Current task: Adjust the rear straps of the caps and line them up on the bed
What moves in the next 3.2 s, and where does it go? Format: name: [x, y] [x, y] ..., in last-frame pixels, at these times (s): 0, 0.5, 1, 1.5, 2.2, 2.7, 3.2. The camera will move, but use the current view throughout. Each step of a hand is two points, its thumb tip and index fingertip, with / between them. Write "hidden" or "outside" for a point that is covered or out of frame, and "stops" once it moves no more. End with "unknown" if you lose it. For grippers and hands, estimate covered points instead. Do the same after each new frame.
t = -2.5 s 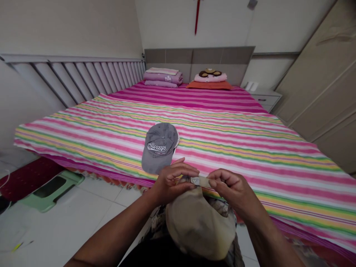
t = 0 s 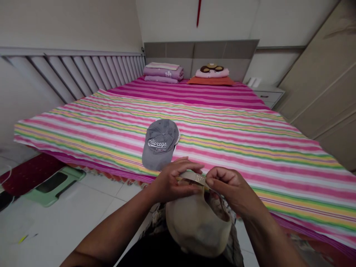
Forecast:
beige baseball cap: [199, 217] [198, 217] [198, 219] [199, 214] [218, 197] [226, 179] [226, 183]
left hand: [200, 190]/[203, 170] [196, 178]/[192, 182] [201, 180]/[196, 185] [203, 175]/[195, 174] [212, 152]/[210, 156] [214, 142]/[213, 144] [219, 152]/[211, 155]
right hand: [205, 179]/[208, 184] [209, 182]/[209, 190] [206, 180]/[209, 188] [213, 176]/[216, 188] [234, 154]/[225, 168] [238, 141]/[247, 151] [237, 150]/[240, 159]

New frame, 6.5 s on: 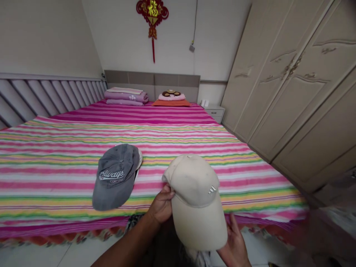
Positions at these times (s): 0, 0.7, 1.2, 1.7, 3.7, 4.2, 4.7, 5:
beige baseball cap: [196, 199] [217, 150] [218, 156] [218, 161] stops
gray cap with 'Always' lettering: [115, 176] [115, 176] [115, 176] [115, 176] [167, 214] [172, 230] [170, 240] [166, 242]
left hand: [177, 195]/[177, 184] [170, 202]/[174, 195] [166, 208]/[171, 202] [142, 200]/[146, 193] [136, 207]/[150, 197] [148, 219]/[153, 213] [154, 206]/[159, 204] [154, 202]/[159, 202]

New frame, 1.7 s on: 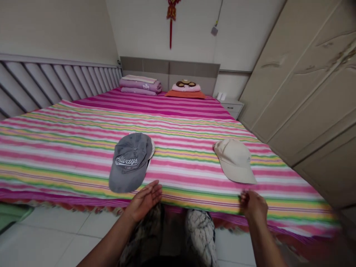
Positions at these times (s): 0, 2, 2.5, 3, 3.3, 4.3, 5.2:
gray cap with 'Always' lettering: [130, 161] [178, 206] [184, 224] [182, 234] [178, 236] [175, 232] [173, 235]
left hand: [153, 189]/[157, 182] [149, 196]/[162, 188] [161, 210]/[165, 205] [169, 199]/[172, 197] [170, 195]/[174, 195] [170, 193]/[171, 191] [170, 197]/[169, 194]

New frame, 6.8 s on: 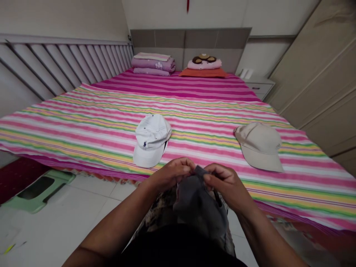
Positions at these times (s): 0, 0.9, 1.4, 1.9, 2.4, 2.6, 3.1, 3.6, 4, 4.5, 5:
left hand: [192, 170]/[195, 170] [205, 182]/[202, 182] [202, 178]/[197, 181] [200, 179]/[196, 178] [199, 178]/[197, 179] [199, 179]/[198, 180] [201, 182]/[200, 182] [200, 174]/[198, 175] [200, 175]/[200, 176] [197, 175]/[201, 177] [191, 166]/[195, 185]
right hand: [203, 175]/[202, 176] [213, 169]/[209, 172] [215, 171]/[218, 181] [203, 172]/[209, 177] [200, 175]/[207, 181] [200, 176]/[207, 182] [203, 178]/[208, 183] [206, 179]/[206, 175] [203, 178]/[202, 176] [219, 174]/[213, 166] [208, 178]/[215, 189]

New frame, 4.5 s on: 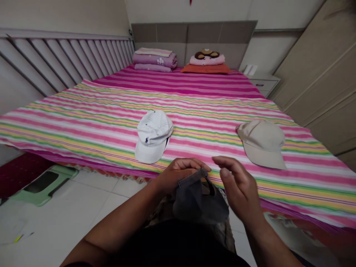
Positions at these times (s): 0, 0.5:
gray cap with 'Always' lettering: [199, 200] [202, 207]
left hand: [199, 171]/[203, 172] [193, 162]/[196, 180]
right hand: [221, 170]/[215, 162] [209, 173]/[216, 185]

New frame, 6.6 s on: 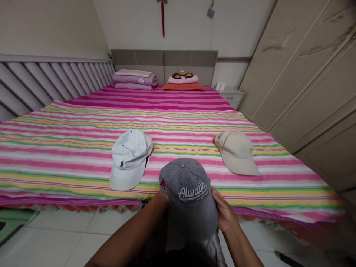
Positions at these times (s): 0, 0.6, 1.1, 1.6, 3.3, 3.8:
gray cap with 'Always' lettering: [189, 196] [189, 203] [204, 154] stops
right hand: [211, 191]/[208, 185] [213, 191]/[206, 191] [220, 150]/[218, 145] [215, 151]/[214, 151] [210, 172]/[210, 164] [193, 200]/[190, 190]

